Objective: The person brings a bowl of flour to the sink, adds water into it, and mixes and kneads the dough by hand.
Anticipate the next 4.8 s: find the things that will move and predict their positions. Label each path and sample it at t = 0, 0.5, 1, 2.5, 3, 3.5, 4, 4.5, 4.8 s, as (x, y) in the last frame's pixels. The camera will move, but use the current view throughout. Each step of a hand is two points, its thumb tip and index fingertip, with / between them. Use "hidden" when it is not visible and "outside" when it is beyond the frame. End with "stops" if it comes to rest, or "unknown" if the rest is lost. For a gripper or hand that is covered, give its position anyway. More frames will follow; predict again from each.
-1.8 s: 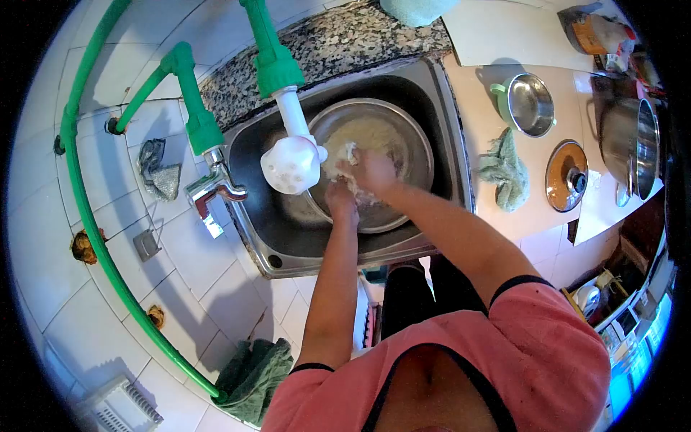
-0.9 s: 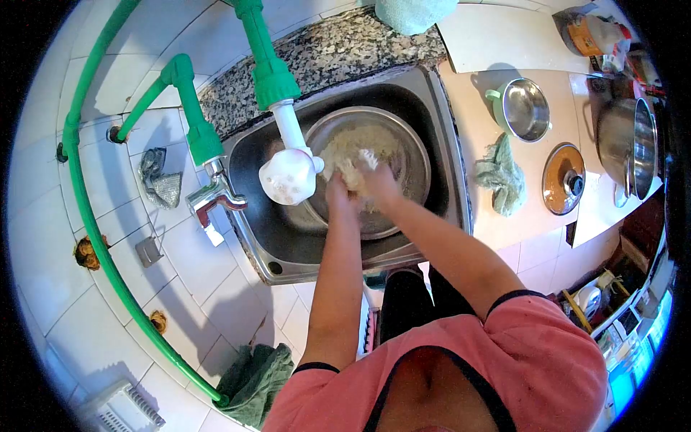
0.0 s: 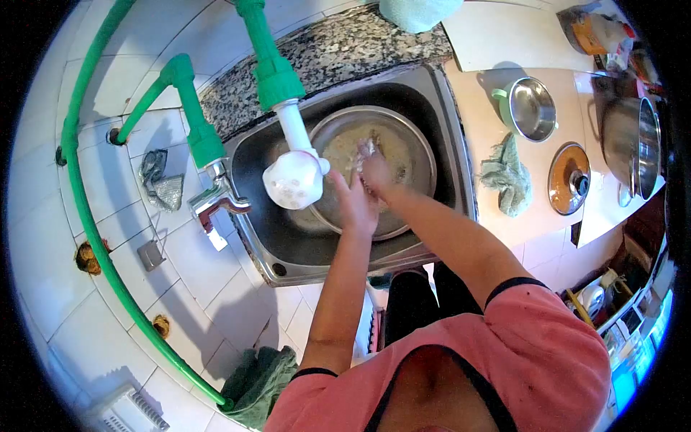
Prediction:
crumbly flour dough: (365, 157) (359, 166) (361, 161) (362, 169) (362, 177) (367, 182) (358, 182) stops
left hand: (328, 173)/(367, 160) (316, 175)/(326, 168) (329, 163)/(342, 159) (341, 192)/(359, 186) (336, 173)/(348, 163) (359, 168)/(346, 163) (324, 203)/(309, 200) (300, 166)/(288, 163) (298, 206)/(287, 197)
right hand: (358, 152)/(367, 147) (362, 139)/(370, 127) (342, 168)/(355, 161) (354, 175)/(344, 158) (350, 155)/(372, 154) (365, 167)/(376, 149) (383, 180)/(386, 172) (383, 170)/(385, 159) (390, 177)/(392, 167)

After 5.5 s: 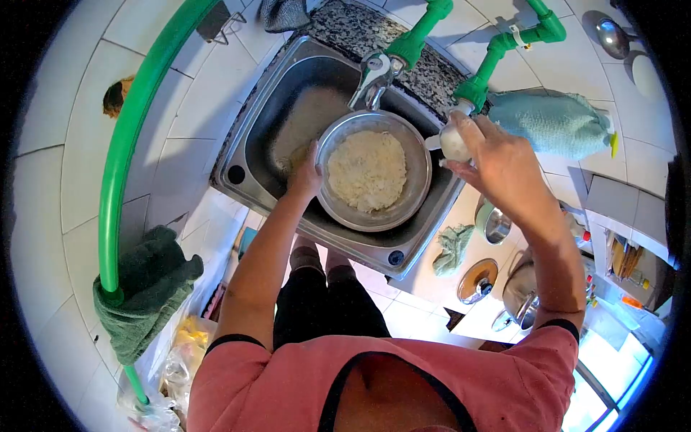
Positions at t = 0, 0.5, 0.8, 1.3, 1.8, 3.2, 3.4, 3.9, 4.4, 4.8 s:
left hand: (320, 166)/(313, 142) (319, 165)/(313, 141) (318, 165)/(312, 141) (318, 165)/(312, 141) (318, 165)/(312, 141) (322, 169)/(315, 159) stops
right hand: (458, 166)/(457, 119) (460, 164)/(457, 119) (462, 163)/(455, 118) (463, 163)/(455, 120) (462, 162)/(458, 119) (380, 166)/(372, 152) (351, 203)/(350, 190) (345, 192)/(333, 176) (354, 168)/(346, 157) (353, 177)/(343, 153)

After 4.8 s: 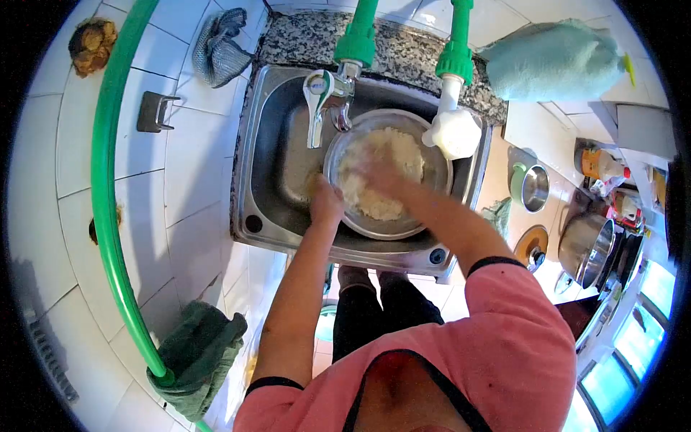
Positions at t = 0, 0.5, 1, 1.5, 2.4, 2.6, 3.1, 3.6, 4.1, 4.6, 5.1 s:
right hand: (370, 185)/(352, 166) (391, 181)/(375, 162) (408, 182)/(392, 165) (394, 214)/(383, 197) (376, 219)/(367, 201) (383, 169)/(373, 155) (395, 179)/(381, 158) (405, 197)/(388, 175) (388, 214)/(376, 199) (358, 210)/(351, 197) (369, 189)/(354, 176)

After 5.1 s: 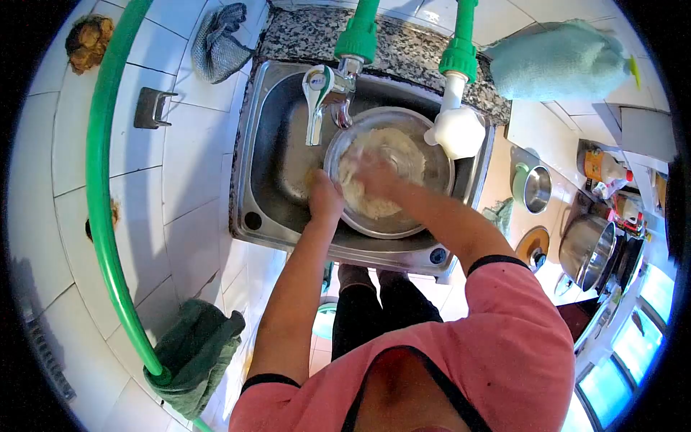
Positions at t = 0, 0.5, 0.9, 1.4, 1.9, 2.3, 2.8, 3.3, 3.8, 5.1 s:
right hand: (369, 187)/(355, 174) (377, 176)/(369, 149) (389, 174)/(378, 151) (400, 179)/(384, 162) (401, 199)/(389, 183) (399, 196)/(391, 181) (387, 220)/(372, 205) (367, 203)/(350, 191) (371, 187)/(352, 170) (377, 177)/(363, 163)

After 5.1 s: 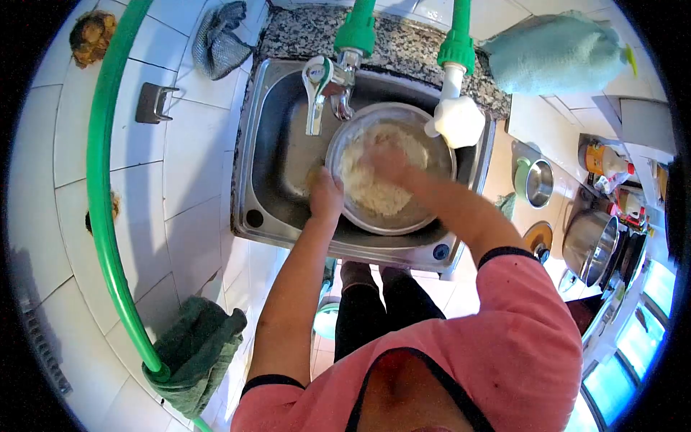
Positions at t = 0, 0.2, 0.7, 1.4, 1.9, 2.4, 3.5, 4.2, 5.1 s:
right hand: (378, 174)/(364, 160) (404, 200)/(395, 187) (377, 216)/(361, 200) (398, 172)/(387, 156) (400, 193)/(396, 179) (383, 160)/(386, 155) (384, 213)/(364, 197) (407, 185)/(392, 170) (415, 181)/(401, 167)

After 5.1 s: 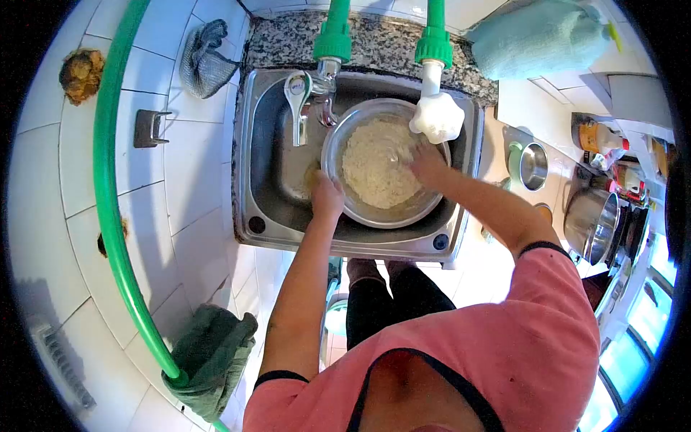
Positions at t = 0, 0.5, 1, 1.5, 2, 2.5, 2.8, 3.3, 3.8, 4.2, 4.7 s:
crumbly flour dough: (381, 162) (374, 164) (382, 160) (379, 165) (379, 163) (377, 167) (379, 164) (390, 161) (398, 161) (384, 164) (380, 160)
left hand: (336, 180)/(326, 177) (338, 189)/(323, 170) (345, 190)/(327, 175) (338, 193)/(327, 182) (335, 185)/(323, 172) (340, 194)/(326, 181) (338, 188)/(324, 175) (369, 186)/(336, 160) (447, 138)/(443, 91) (359, 188)/(327, 159) (342, 192)/(330, 182)
right hand: (410, 174)/(396, 162) (379, 128)/(378, 129) (364, 208)/(354, 197) (369, 200)/(355, 187) (365, 193)/(345, 182) (367, 154)/(361, 146) (370, 198)/(358, 190) (402, 200)/(397, 190) (404, 204)/(402, 198) (404, 192)/(394, 167) (385, 165)/(378, 143)

